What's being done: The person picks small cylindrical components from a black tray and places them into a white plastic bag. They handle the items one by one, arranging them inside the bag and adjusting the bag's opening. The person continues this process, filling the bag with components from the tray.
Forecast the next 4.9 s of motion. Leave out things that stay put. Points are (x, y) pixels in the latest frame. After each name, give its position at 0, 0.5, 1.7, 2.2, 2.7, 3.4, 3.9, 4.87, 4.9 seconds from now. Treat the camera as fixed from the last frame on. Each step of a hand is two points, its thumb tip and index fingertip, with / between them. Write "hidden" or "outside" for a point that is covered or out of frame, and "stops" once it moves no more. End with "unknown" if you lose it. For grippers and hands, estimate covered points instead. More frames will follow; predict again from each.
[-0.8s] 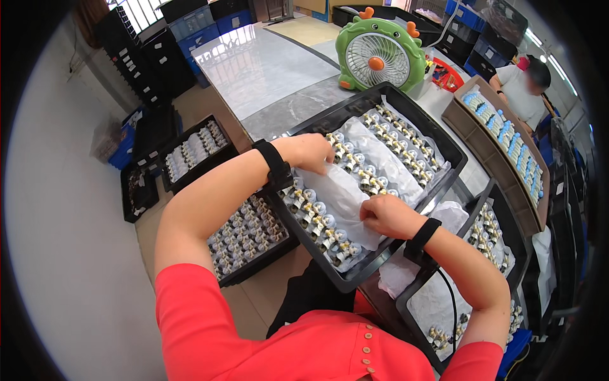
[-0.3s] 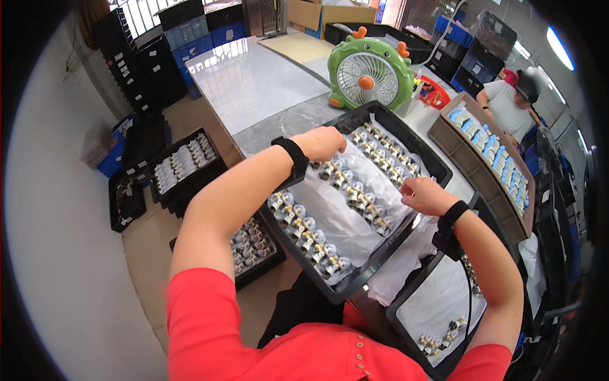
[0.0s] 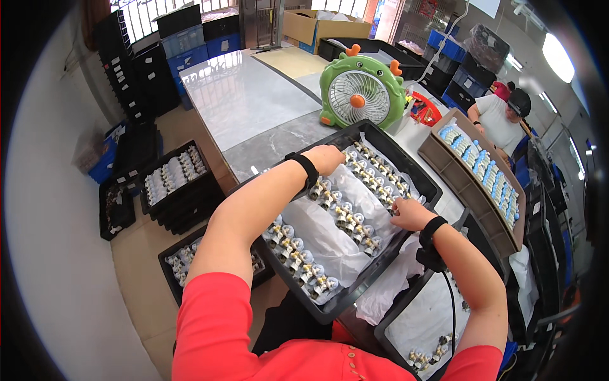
left hand: (326, 166)/(340, 162) (332, 164)/(335, 164) (331, 161)/(333, 162) (331, 160)/(332, 161) (329, 166)/(335, 162) (299, 229)/(310, 219) (297, 228)/(312, 210) (283, 233)/(293, 214) (284, 233)/(293, 215)
right hand: (394, 218)/(396, 210) (396, 215)/(396, 215) (393, 220)/(393, 214) (395, 217)/(393, 211) (395, 216)/(394, 211) (350, 271)/(350, 255) (356, 264)/(355, 259) (356, 272)/(352, 253) (357, 270)/(353, 252)

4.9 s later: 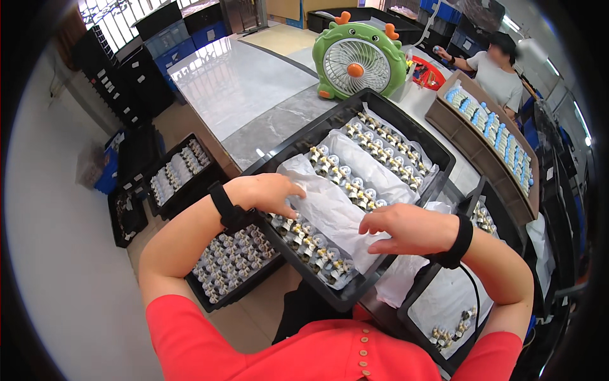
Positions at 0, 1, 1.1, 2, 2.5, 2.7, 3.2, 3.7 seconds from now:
left hand: (293, 218)/(301, 197) (294, 219)/(297, 198) (289, 211)/(290, 194) (336, 163)/(339, 153) (323, 175)/(331, 156) (327, 153)/(337, 139) (334, 142)/(340, 139) (333, 138)/(336, 137)
right hand: (373, 252)/(367, 232) (410, 165)/(413, 158) (410, 167)/(413, 162) (397, 173)/(394, 163) (373, 208)/(362, 182) (370, 169)/(370, 154) (388, 178)/(389, 173) (390, 178)/(392, 174)

